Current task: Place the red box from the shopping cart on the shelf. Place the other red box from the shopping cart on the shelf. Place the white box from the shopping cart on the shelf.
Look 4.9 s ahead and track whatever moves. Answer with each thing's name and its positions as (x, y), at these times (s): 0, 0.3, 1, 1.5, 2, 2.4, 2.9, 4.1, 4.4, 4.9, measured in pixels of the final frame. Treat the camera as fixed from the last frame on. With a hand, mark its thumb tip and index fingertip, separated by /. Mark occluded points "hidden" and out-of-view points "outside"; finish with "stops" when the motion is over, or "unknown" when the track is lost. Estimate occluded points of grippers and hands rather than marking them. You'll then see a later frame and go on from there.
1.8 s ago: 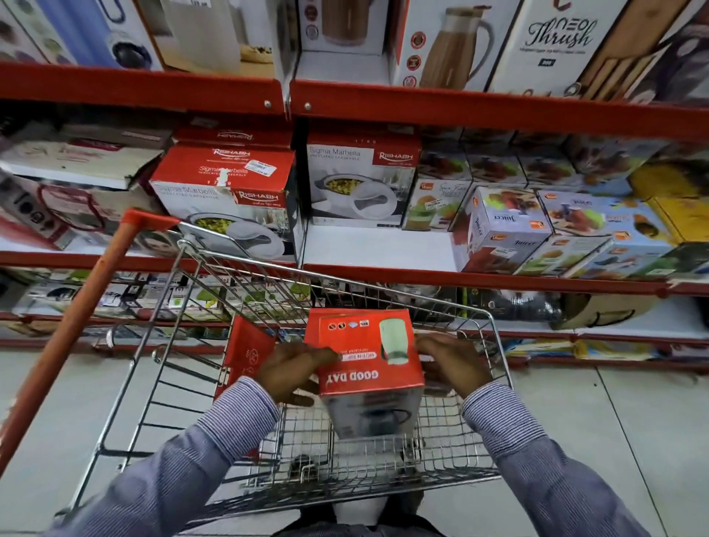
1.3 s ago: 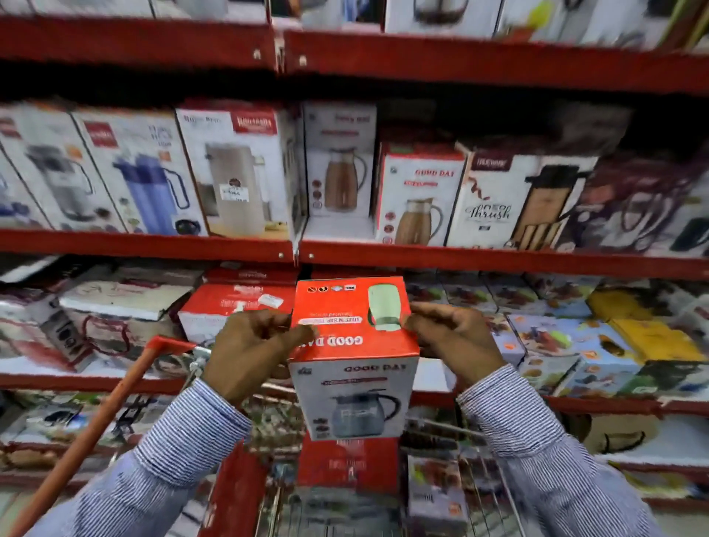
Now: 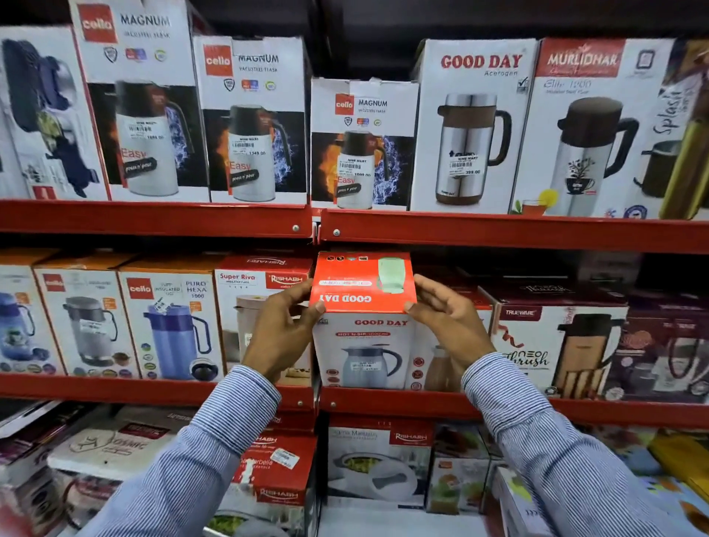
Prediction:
red and white Good Day flask box: (363, 321) (364, 325) (360, 336) stops
red Rishabh casserole box: outside outside outside outside outside outside outside (377, 502) stops
left hand: (322, 304)/(321, 278) (338, 295)/(323, 270) (373, 474)/(355, 407) outside outside outside (328, 528)/(317, 514) (361, 508)/(316, 474) outside/(368, 492) outside
right hand: (405, 309)/(412, 278) (405, 292)/(411, 268) (414, 440)/(421, 383) outside outside outside (478, 512)/(478, 516) (440, 498)/(432, 477) outside/(464, 512) outside

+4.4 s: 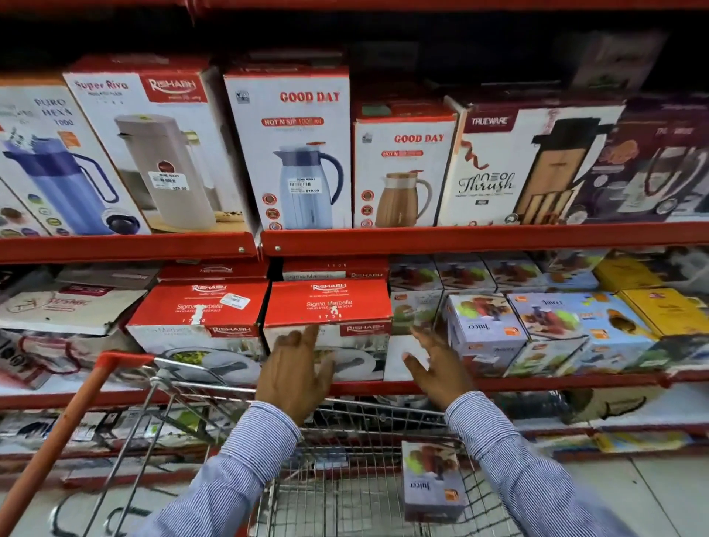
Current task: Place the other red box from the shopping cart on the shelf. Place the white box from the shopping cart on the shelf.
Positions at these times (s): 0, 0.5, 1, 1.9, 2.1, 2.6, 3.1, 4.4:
small white juicer box: (432, 481) (436, 474) (440, 476) (448, 345) (440, 341) (438, 329) stops
left hand: (335, 355)/(315, 319) (424, 466)/(407, 474) (424, 474)/(424, 480) (412, 364)/(403, 338) (407, 362)/(399, 335) (403, 346)/(399, 320) (406, 346)/(399, 331) (413, 334)/(404, 337)
right hand: (405, 356)/(409, 329) (460, 470)/(460, 449) (464, 462)/(454, 463) (476, 346)/(473, 332) (468, 345)/(464, 330) (463, 332)/(458, 317) (454, 330)/(458, 329) (442, 348)/(437, 294)

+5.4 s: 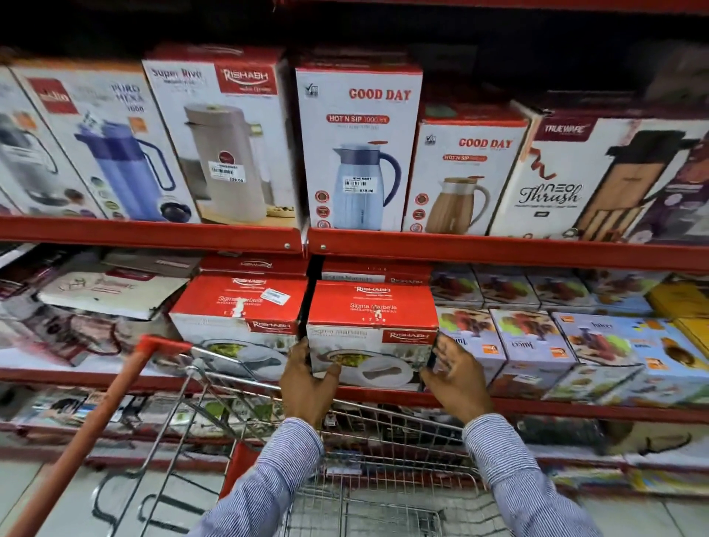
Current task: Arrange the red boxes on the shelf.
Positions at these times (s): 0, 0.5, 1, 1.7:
left hand: (337, 365)/(313, 343) (321, 352)/(307, 332) (335, 231)/(302, 206) (329, 234)/(318, 212)
right hand: (414, 371)/(433, 334) (431, 350)/(447, 322) (395, 231)/(407, 204) (393, 237)/(403, 207)

